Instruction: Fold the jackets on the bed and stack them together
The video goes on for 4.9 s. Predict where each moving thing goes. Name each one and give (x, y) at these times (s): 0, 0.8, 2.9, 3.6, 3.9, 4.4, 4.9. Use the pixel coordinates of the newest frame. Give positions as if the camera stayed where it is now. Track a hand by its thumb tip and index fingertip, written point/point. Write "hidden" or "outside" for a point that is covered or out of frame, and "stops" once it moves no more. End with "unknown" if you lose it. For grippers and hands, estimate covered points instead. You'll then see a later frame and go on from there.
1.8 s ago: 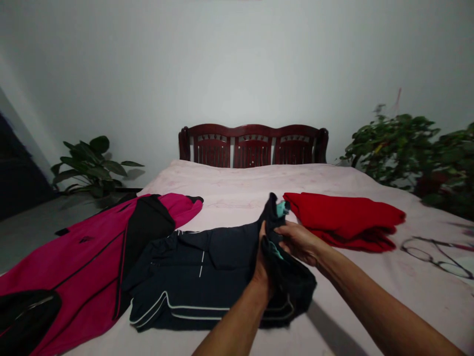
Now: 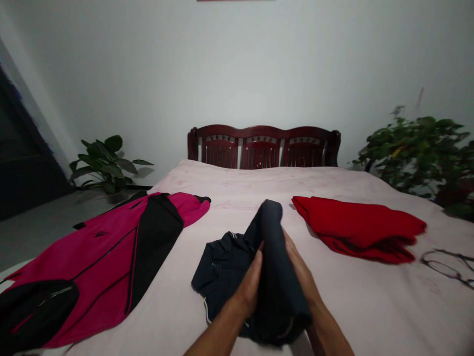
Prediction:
navy jacket with white stripes: (263, 272) (222, 293) (377, 220) stops
pink and black jacket: (104, 265) (104, 265) (104, 265) (99, 264) (108, 259) (161, 264) (164, 260)
left hand: (259, 248)/(270, 243) (227, 267)/(225, 250) (205, 259)/(208, 255) (156, 244)/(143, 235) (196, 240)/(197, 227) (227, 270)/(230, 255) (220, 278)/(223, 257)
right hand: (281, 239)/(275, 227) (230, 257)/(230, 240) (350, 237)/(357, 234) (292, 262)/(290, 257) stops

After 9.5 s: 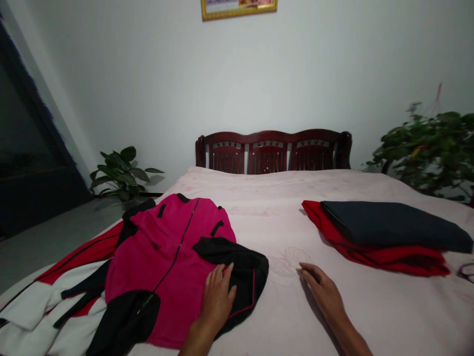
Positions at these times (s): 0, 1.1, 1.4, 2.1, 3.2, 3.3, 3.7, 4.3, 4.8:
pink and black jacket: (173, 265) (175, 257) (187, 239) (256, 269) (253, 256) (252, 258) (245, 260) (252, 269) (251, 269)
right hand: (301, 269)/(299, 265) (212, 222)/(218, 219) (228, 202)/(226, 205) (323, 287)/(331, 308) unknown

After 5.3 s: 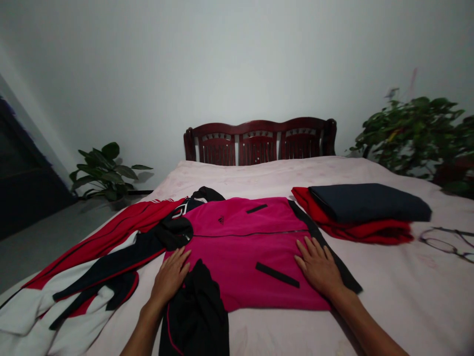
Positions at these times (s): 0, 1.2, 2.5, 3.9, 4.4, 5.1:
left hand: (189, 263)/(190, 251) (195, 282)/(199, 262) (218, 205)/(215, 203) (209, 229)/(204, 221) (181, 230)/(186, 220) (212, 223)/(210, 219)
right hand: (297, 256)/(298, 241) (299, 256)/(297, 244) (281, 248)/(276, 240) (295, 221)/(287, 220) (263, 226)/(256, 223) (267, 232)/(259, 230)

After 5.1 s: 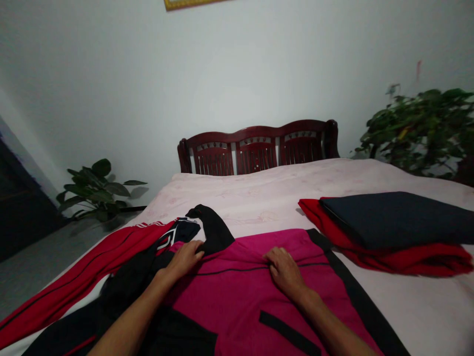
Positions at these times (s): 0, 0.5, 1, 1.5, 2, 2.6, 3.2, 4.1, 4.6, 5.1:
left hand: (205, 255)/(204, 249) (214, 242)/(213, 239) (226, 289)/(246, 276) (221, 291)/(238, 278) (199, 275)/(213, 258) (194, 275)/(204, 259) (221, 265)/(221, 250) (233, 245)/(238, 244) (237, 258)/(240, 259) (235, 260)/(237, 261)
right hand: (275, 265)/(265, 261) (277, 263)/(268, 261) (269, 253)/(263, 241) (237, 225)/(238, 227) (316, 248)/(314, 244) (310, 238)/(315, 234) (306, 233)/(305, 219) (315, 236)/(323, 233) (311, 236)/(321, 234) (318, 243)/(325, 242)

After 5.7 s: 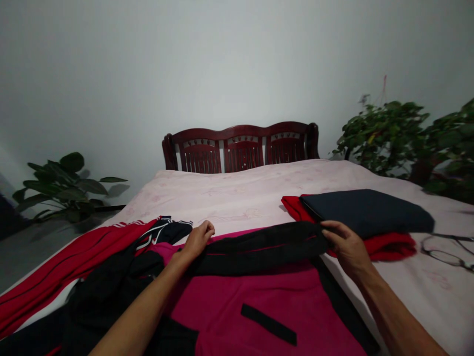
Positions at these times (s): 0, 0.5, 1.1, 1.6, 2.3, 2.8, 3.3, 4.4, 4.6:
left hand: (214, 231)/(217, 232) (216, 241)/(218, 245) (210, 239)/(207, 245) (202, 238)/(202, 235) (196, 264)/(195, 250) (198, 316)/(203, 295) (194, 314)/(201, 300) (192, 313)/(201, 307) (192, 313)/(200, 307)
right hand: (319, 232)/(318, 225) (321, 222)/(319, 216) (307, 220)/(303, 212) (292, 222)/(289, 215) (285, 241)/(284, 229) (294, 284)/(292, 270) stops

